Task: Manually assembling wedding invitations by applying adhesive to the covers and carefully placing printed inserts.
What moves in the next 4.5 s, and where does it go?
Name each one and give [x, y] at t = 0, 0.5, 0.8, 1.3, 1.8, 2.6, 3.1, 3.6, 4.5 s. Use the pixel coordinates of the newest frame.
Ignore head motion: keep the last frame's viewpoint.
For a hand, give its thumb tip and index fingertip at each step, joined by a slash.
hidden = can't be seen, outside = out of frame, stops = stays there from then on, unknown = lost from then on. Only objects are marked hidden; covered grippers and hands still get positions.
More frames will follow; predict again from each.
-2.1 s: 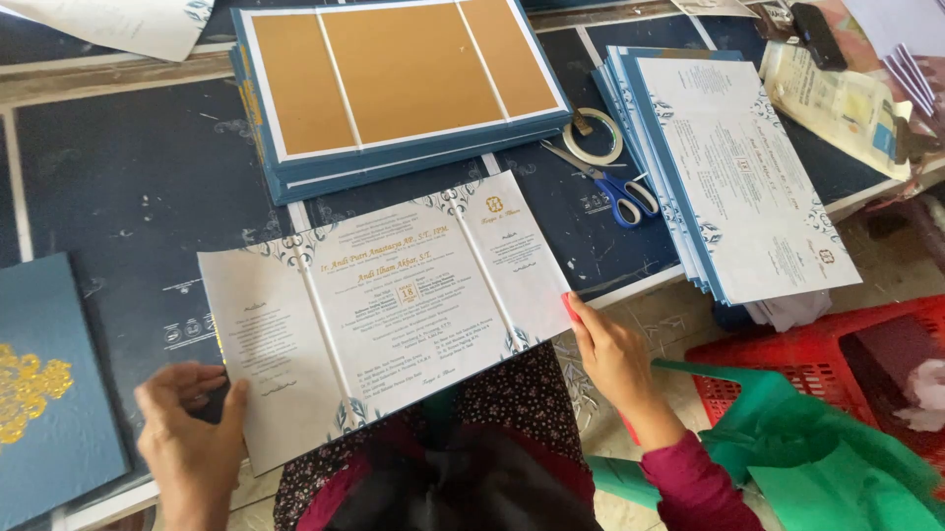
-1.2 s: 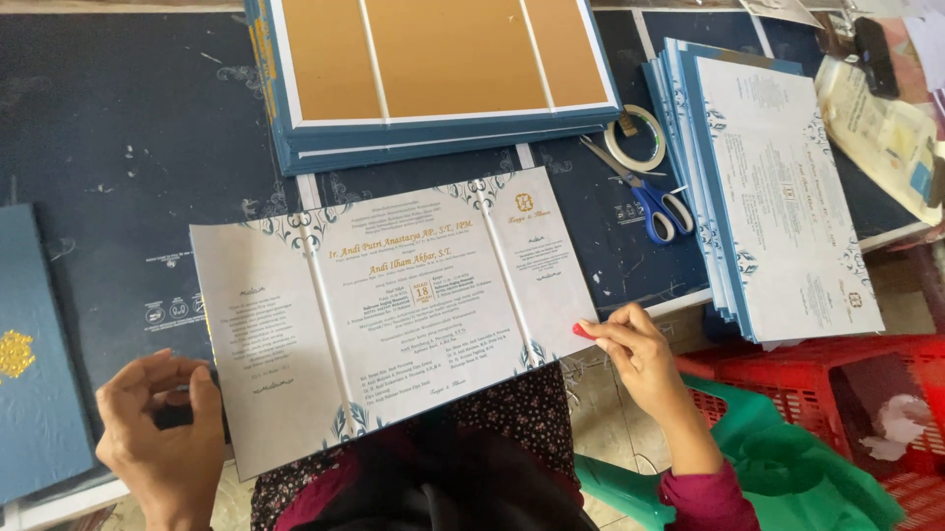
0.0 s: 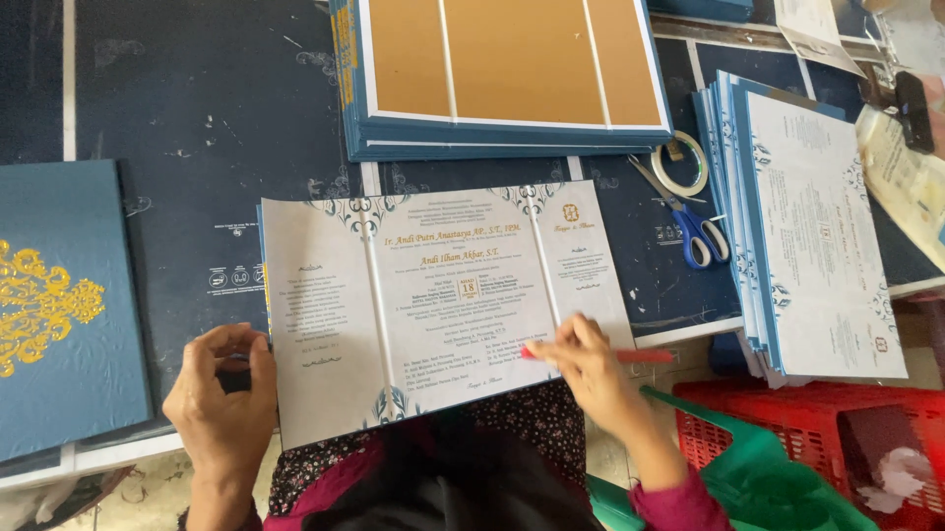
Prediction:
red creasing tool: [598, 354] [544, 270] [537, 299] [481, 392] [430, 353] [362, 380] [364, 396] [345, 358] [571, 254]
blue invitation cover with printed insert: [450, 302] [452, 302] [450, 300] [431, 308] [410, 317] [391, 333] [389, 334] [400, 332] [430, 314]
left hand: [253, 338]/[241, 332] [252, 340]/[245, 336] [254, 344]/[247, 340] [236, 357]/[229, 353] [218, 364]/[209, 365] [209, 369]/[201, 367] [196, 375]/[191, 367] [200, 375]/[195, 370] [311, 464]/[270, 364]
right hand: [548, 362]/[523, 344] [494, 257]/[499, 243] [476, 302]/[492, 298] [427, 405]/[402, 407] [368, 360]/[386, 371] [307, 405]/[311, 423] [321, 423]/[275, 435] [269, 371]/[284, 380] [574, 207]/[575, 193]

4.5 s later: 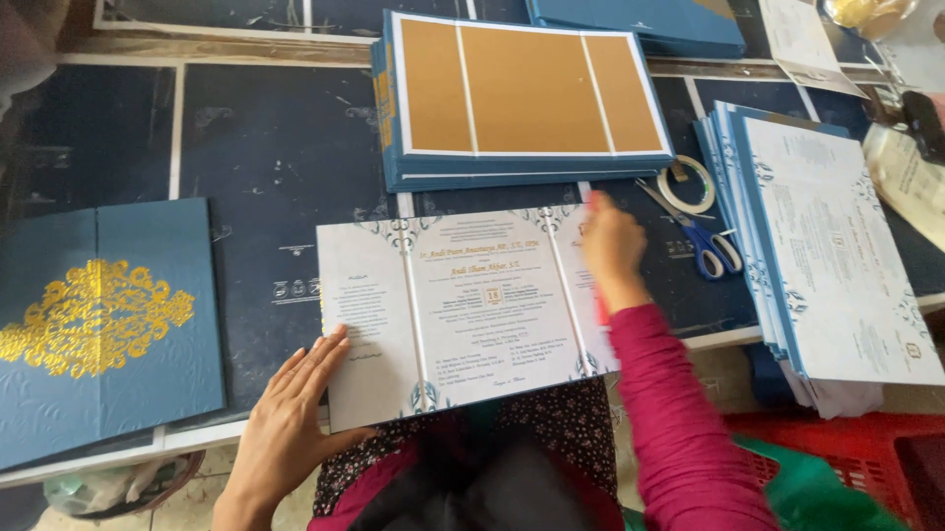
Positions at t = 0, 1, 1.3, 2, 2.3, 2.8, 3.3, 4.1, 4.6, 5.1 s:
red creasing tool: [596, 260] [403, 252] [420, 407] [553, 445] [538, 437] [563, 434] [709, 386] [644, 332] [693, 412] [687, 400]
blue invitation cover with printed insert: [472, 310] [500, 293] [494, 305] [504, 313] [505, 304] [497, 302] [505, 300] [487, 301] [516, 313] [523, 312]
left hand: [374, 437]/[344, 342] [387, 420]/[333, 319] [370, 414]/[326, 311] [403, 431]/[354, 320] [398, 427]/[350, 318] [395, 428]/[352, 315] [373, 397]/[337, 307] [371, 351]/[322, 285] [405, 350]/[352, 265] [508, 404]/[490, 325]
right hand: [596, 217]/[597, 205] [352, 225]/[335, 201] [362, 398]/[363, 411] [532, 399]/[532, 365] [506, 401]/[493, 362] [534, 396]/[530, 361] [669, 360]/[657, 332] [609, 269]/[612, 296] [654, 383]/[661, 354] [650, 372]/[655, 348]

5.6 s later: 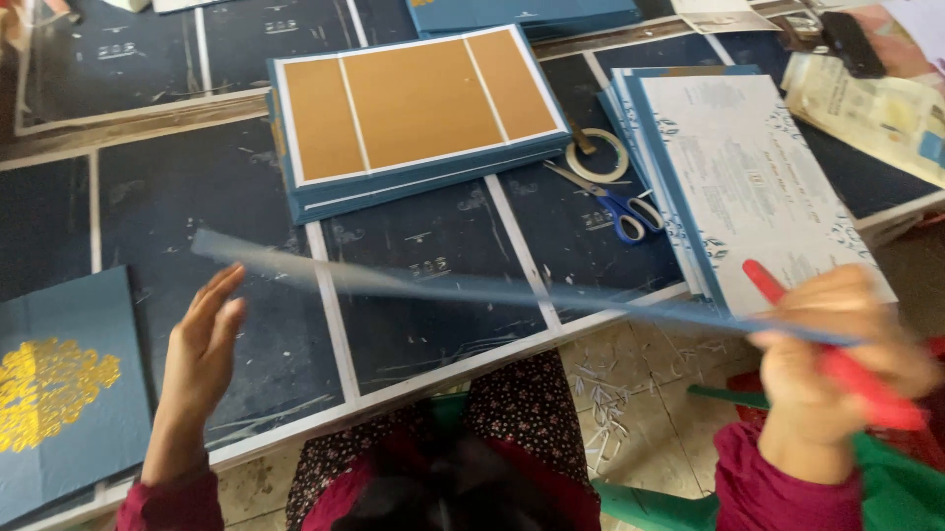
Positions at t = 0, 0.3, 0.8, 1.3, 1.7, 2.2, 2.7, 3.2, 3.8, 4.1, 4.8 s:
red creasing tool: [831, 354] [840, 368] [846, 379] [818, 401] [675, 388] [505, 276] [538, 253] [618, 296] [583, 307] [604, 305] [516, 299]
blue invitation cover with printed insert: [546, 295] [647, 249] [748, 203] stops
blue cover with brown inner panels: [416, 103] [416, 103] [416, 101] [424, 79] [433, 246] [413, 136] [367, 190] [429, 309] [433, 307] [432, 307] [426, 313]
blue cover with brown inner panels: hidden hidden hidden [433, 138] [433, 138] [442, 201] [418, 90] [396, 73] [409, 60] [409, 106] [383, 150]
left hand: [239, 303]/[243, 271] [366, 194]/[358, 171] [372, 181]/[359, 177] [370, 129]/[364, 127] [384, 346]/[380, 321] [305, 99]/[288, 118] [241, 185]/[226, 183] [374, 432]/[380, 420] [434, 135]/[437, 132] [371, 199]/[376, 200] [425, 410]/[425, 365]

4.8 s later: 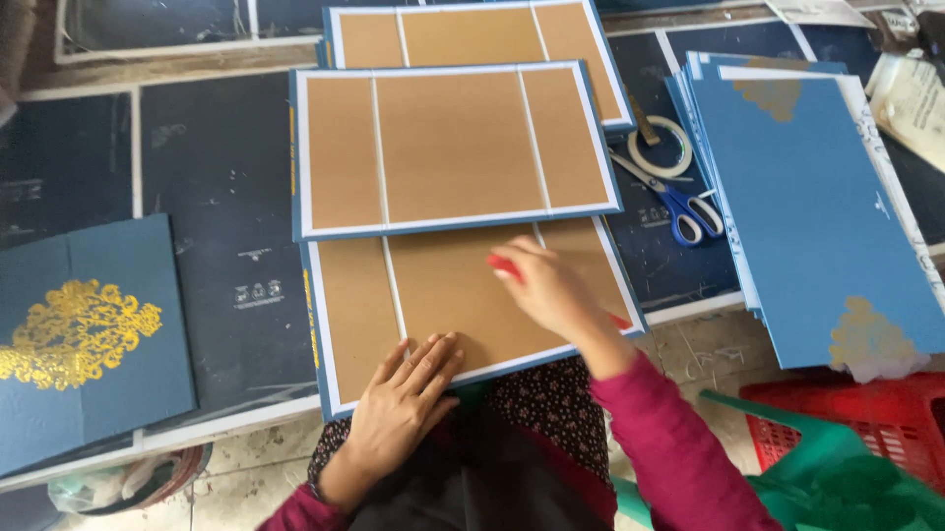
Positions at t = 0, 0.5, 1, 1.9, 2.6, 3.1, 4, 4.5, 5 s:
red creasing tool: [561, 294] [648, 233] [602, 206] [674, 368] [670, 363] [515, 384] [460, 225] [502, 290] [628, 299]
blue cover with brown inner panels: [475, 302] [470, 276] [470, 278] [466, 275] [472, 272] [451, 275] [449, 275] [457, 285] [487, 270]
left hand: [457, 398]/[463, 353] [478, 349]/[473, 326] [567, 352]/[567, 288] [573, 345]/[563, 273] [541, 375]/[533, 287] [422, 395]/[408, 311] [417, 392]/[407, 342] [419, 377]/[405, 345] [334, 210]/[270, 169]
right hand: [499, 271]/[493, 256] [590, 183]/[589, 189] [535, 180]/[540, 176] [589, 338]/[608, 344] [579, 323]/[593, 327] [428, 378]/[437, 376] [390, 203]/[397, 198] [424, 269]/[442, 269] [597, 277]/[613, 288]

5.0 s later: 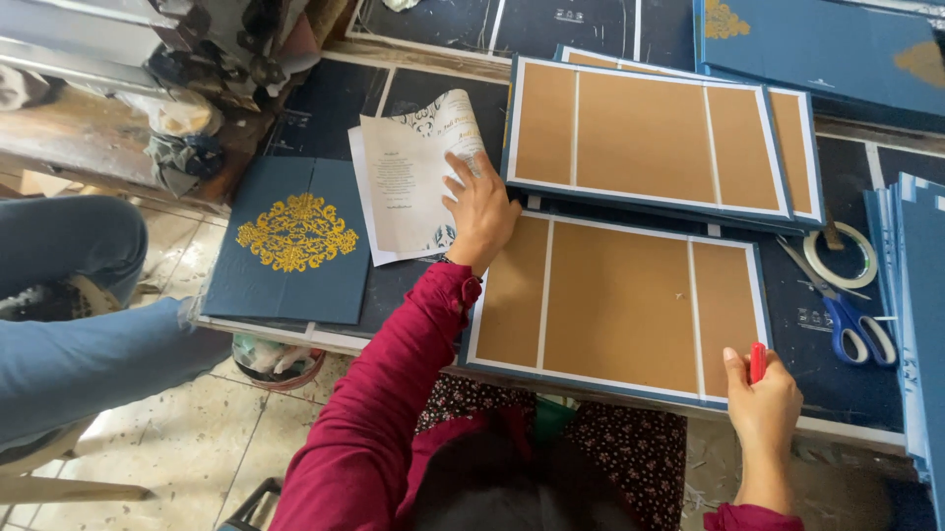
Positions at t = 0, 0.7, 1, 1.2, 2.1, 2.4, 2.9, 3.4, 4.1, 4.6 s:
red creasing tool: [759, 386] [588, 372] [590, 387] [641, 402] [866, 467] [843, 455] [832, 454] [826, 442] [823, 441] [807, 452]
white printed insert sheet: [425, 174] [583, 163] [714, 227] [816, 395] [652, 270] [643, 301] [639, 304] [619, 303] [614, 304] [634, 304]
left hand: [511, 206]/[477, 156] [518, 244]/[514, 126] [656, 341]/[685, 248] [693, 382]/[692, 341] [459, 317]/[452, 318] [468, 346]/[460, 348] [465, 344]/[458, 348] [445, 351]/[443, 344] [439, 351]/[432, 345] [631, 401]/[650, 338]
right hand: [732, 353]/[744, 370] [571, 325]/[564, 315] [584, 309]/[588, 315] [590, 281]/[594, 283] [836, 400]/[848, 405] [810, 414]/[820, 412] [796, 420]/[806, 422] [774, 410]/[789, 407] [768, 405]/[783, 411] [765, 414]/[765, 387]

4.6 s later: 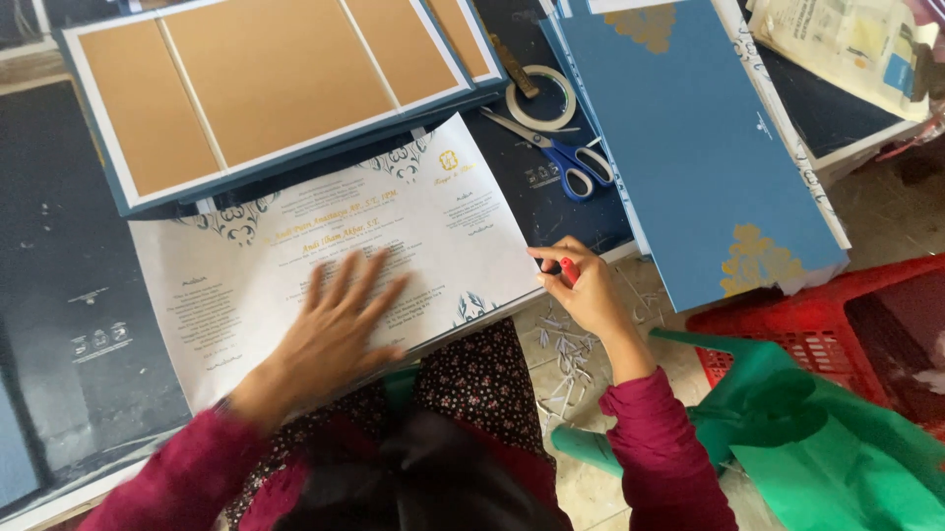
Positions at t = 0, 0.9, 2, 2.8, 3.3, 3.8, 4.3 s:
red creasing tool: [582, 295] [575, 294] [566, 272] [535, 240] [557, 379] [494, 328] [499, 352]
left hand: [412, 351]/[404, 278] [503, 202]/[478, 141] [225, 356]/[171, 299] [227, 372]/[169, 315] [370, 305]/[353, 260] [461, 324]/[425, 248] [461, 323]/[413, 246]
right hand: [542, 281]/[530, 258] [540, 277]/[533, 253] [537, 260]/[539, 242] [480, 220]/[488, 232] [515, 322]/[521, 290] [449, 274]/[448, 252] [462, 297]/[457, 279]

